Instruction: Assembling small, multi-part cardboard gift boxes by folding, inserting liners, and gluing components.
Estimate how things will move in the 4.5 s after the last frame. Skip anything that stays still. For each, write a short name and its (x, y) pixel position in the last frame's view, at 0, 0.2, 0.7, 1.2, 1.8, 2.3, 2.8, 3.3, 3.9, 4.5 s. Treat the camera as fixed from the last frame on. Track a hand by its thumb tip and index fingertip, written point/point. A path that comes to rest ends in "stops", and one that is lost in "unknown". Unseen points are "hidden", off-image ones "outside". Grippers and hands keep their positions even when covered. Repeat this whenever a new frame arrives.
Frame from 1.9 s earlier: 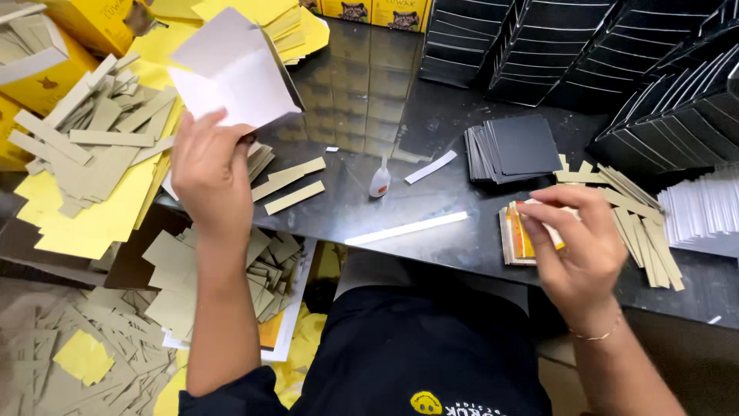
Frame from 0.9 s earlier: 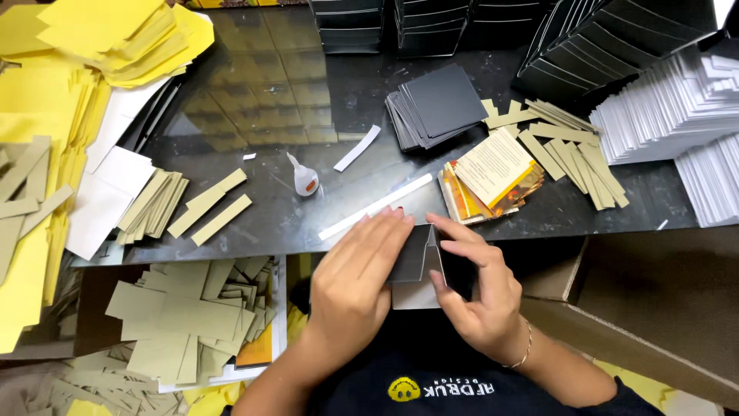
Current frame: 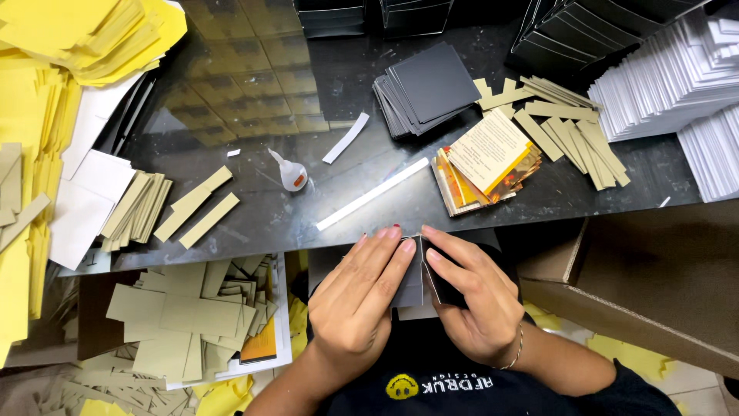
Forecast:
black folding box with white interior: (413, 273) (415, 276) (418, 270) (426, 267) (404, 270) (386, 253) (376, 209) (370, 187) (369, 191) (365, 185)
small plastic glue bottle: (292, 174) (292, 174) (292, 174) (292, 174) (292, 174) (286, 158) (279, 153) stops
left hand: (362, 278)/(409, 247) (363, 284)/(411, 249) (394, 256)/(408, 239) (423, 249)/(417, 233) (371, 256)/(361, 235) (299, 172)/(262, 131) (288, 193)/(245, 162) (367, 231)/(374, 220) (374, 234)/(367, 235) (372, 227)/(366, 228)
right hand: (440, 279)/(430, 256) (434, 277)/(431, 256) (434, 272)/(418, 250) (435, 271)/(425, 247) (430, 229)/(425, 219) (414, 223)/(412, 190) (420, 220)/(412, 201) (396, 218)/(396, 212) (394, 226)/(391, 221) (382, 219)/(391, 220)

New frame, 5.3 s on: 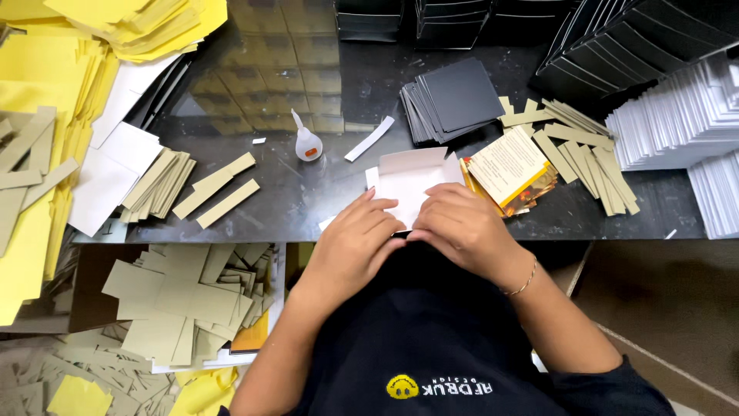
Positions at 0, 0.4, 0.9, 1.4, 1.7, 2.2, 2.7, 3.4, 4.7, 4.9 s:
black folding box with white interior: (413, 188) (401, 183) (404, 192) (402, 189) (398, 187) (410, 192) (398, 190) (398, 191) (404, 194) (409, 197)
left hand: (407, 244)/(403, 227) (391, 223)/(403, 213) (401, 237)/(396, 237) (397, 229)/(393, 230) (407, 230)/(403, 231) (385, 221)/(386, 224) (402, 239)/(400, 226) (395, 234)/(398, 232) (402, 236)/(394, 240) (391, 226)/(382, 233)
right hand: (409, 231)/(417, 229) (424, 215)/(416, 207) (425, 231)/(422, 228) (415, 224)/(421, 223) (407, 226)/(413, 228) (419, 240)/(433, 232) (416, 228)/(422, 226) (420, 228)/(416, 223) (400, 236)/(419, 239) (409, 234)/(428, 235)

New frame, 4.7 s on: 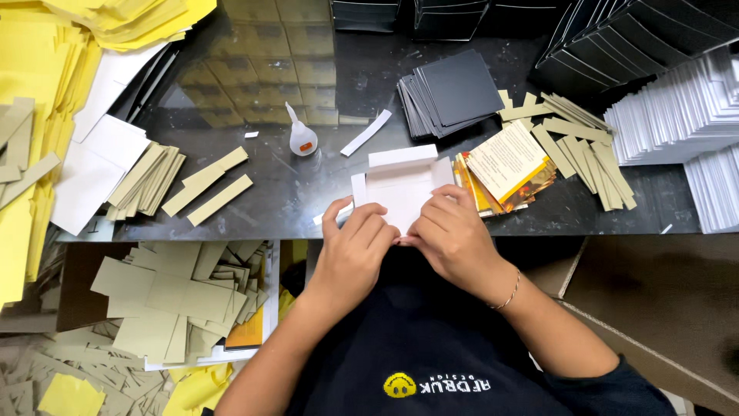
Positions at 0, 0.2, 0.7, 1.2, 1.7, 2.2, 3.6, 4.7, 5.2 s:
black folding box with white interior: (402, 191) (407, 194) (413, 183) (410, 178) (410, 178) (409, 175) (412, 183) (401, 192) (398, 201)
left hand: (400, 234)/(392, 238) (389, 224)/(380, 231) (389, 221)/(393, 223) (395, 214)/(401, 201) (391, 211)/(396, 215) (394, 228)/(389, 215) (395, 221)/(393, 232) (407, 253)/(400, 229) (376, 228)/(380, 228)
right hand: (398, 234)/(417, 236) (407, 231)/(426, 233) (440, 224)/(432, 208) (427, 211)/(425, 204) (433, 212)/(424, 210) (413, 226)/(414, 214) (396, 224)/(412, 227) (422, 236)/(424, 225) (479, 222)/(482, 171)

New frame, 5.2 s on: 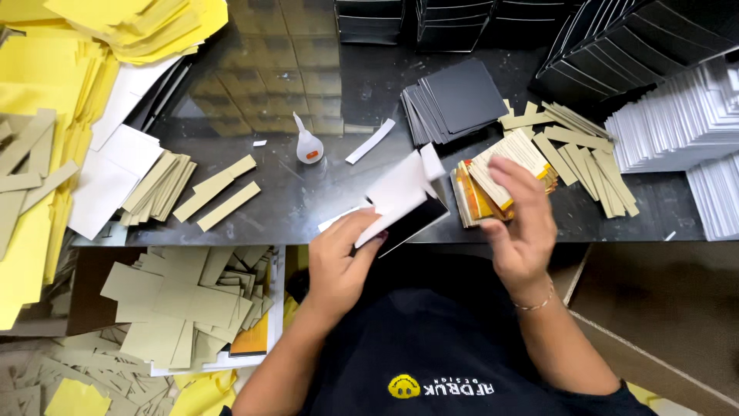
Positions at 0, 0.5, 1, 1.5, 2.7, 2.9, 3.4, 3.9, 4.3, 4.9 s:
black folding box with white interior: (402, 206) (393, 235) (391, 202) (403, 205) (406, 208) (407, 207) (410, 209) (411, 206) (415, 204) (411, 198)
square printed liner card with white back: (513, 162) (513, 162) (514, 169) (511, 168) (560, 178) (492, 166) (407, 203) (407, 209) (406, 192) (406, 192)
left hand: (380, 233)/(383, 233) (359, 259)/(373, 237) (371, 246)/(399, 237) (396, 250)/(411, 239) (399, 279)/(397, 215) (379, 251)/(383, 227) (392, 247)/(394, 236) (400, 250)/(399, 243) (387, 246)/(393, 240) (379, 240)/(388, 232)
right hand: (480, 226)/(483, 176) (445, 289)/(432, 205) (493, 211)/(540, 149) (499, 204)/(514, 165) (566, 174)/(575, 169) (519, 183)/(529, 179) (440, 207)/(438, 187) (435, 206)/(444, 202) (481, 193)/(474, 189) (557, 179)/(573, 166)

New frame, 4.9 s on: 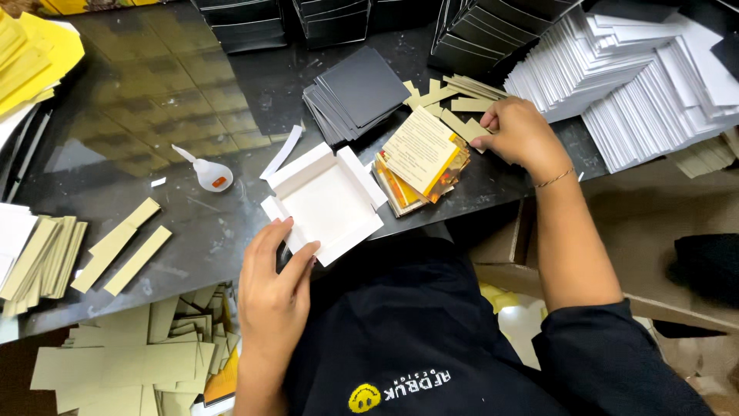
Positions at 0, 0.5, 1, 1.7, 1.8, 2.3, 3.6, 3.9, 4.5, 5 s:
black folding box with white interior: (324, 205) (324, 205) (324, 208) (306, 199) (306, 199) (316, 194) (320, 183) (324, 186) (331, 188) (332, 189)
beige cardboard strip: hidden hidden (478, 126) (335, 173) (381, 121) (385, 158) (324, 220) (326, 223) hidden hidden
beige cardboard strip: hidden hidden hidden (332, 218) (324, 206) hidden (402, 152) stops
left hand: (304, 255)/(311, 244) (303, 254)/(309, 244) (327, 263)/(313, 237) (305, 210)/(302, 206) (284, 201)/(286, 201) (326, 249)/(315, 204) (295, 228)/(308, 210) (295, 231)/(311, 211) (307, 227)/(316, 233) (312, 226)/(321, 232)
right hand: (473, 147)/(484, 132) (474, 132)/(463, 127) (450, 115)/(452, 99) (351, 161)/(356, 164) (397, 118)/(404, 115) (385, 167)/(390, 164) (350, 205)/(354, 215) (352, 211)/(355, 219) (346, 232)/(339, 223) (345, 237)/(341, 221)

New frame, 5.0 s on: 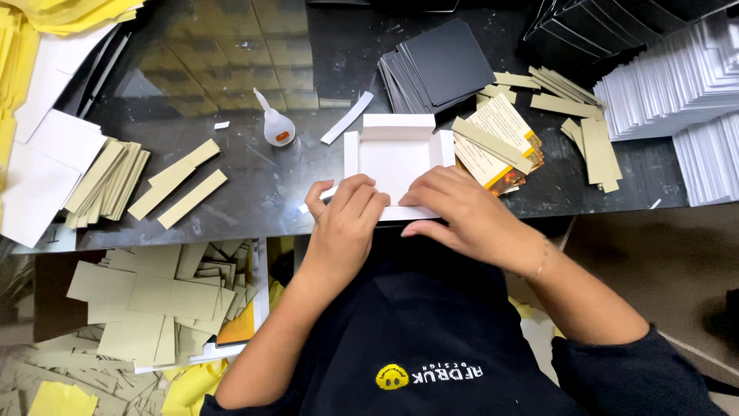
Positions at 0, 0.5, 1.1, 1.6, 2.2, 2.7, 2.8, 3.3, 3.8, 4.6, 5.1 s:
beige cardboard strip: (487, 141) (484, 138) (387, 148) (384, 141) (384, 146) stops
beige cardboard strip: (185, 163) (185, 163) (185, 163) (185, 163) (185, 163) (191, 156) (195, 159) (385, 265) (173, 176) stops
beige cardboard strip: (154, 196) (154, 196) (154, 196) (154, 196) (154, 196) (174, 173) (178, 169) (400, 259) (416, 250) (416, 230) (390, 235)
beige cardboard strip: hidden hidden hidden hidden hidden hidden hidden (419, 252) (428, 229) (515, 153) (451, 177)
left hand: (376, 199)/(384, 208) (372, 201)/(382, 209) (376, 203)/(384, 209) (378, 204)/(384, 212) (373, 242)/(383, 211) (184, 173)/(171, 160) (181, 174)/(174, 167) (370, 264)/(378, 251) (373, 269)/(366, 201) (405, 211)/(411, 206) (393, 217)/(387, 229)
right hand: (410, 217)/(409, 201) (501, 148)/(504, 138) (406, 137)/(409, 145) (398, 131)/(394, 132) (404, 159)/(416, 146) (462, 194)/(478, 200) (468, 197)/(483, 203) (408, 256)/(404, 232) (439, 231)/(448, 224) (545, 165)/(532, 162) (452, 182)/(447, 176)

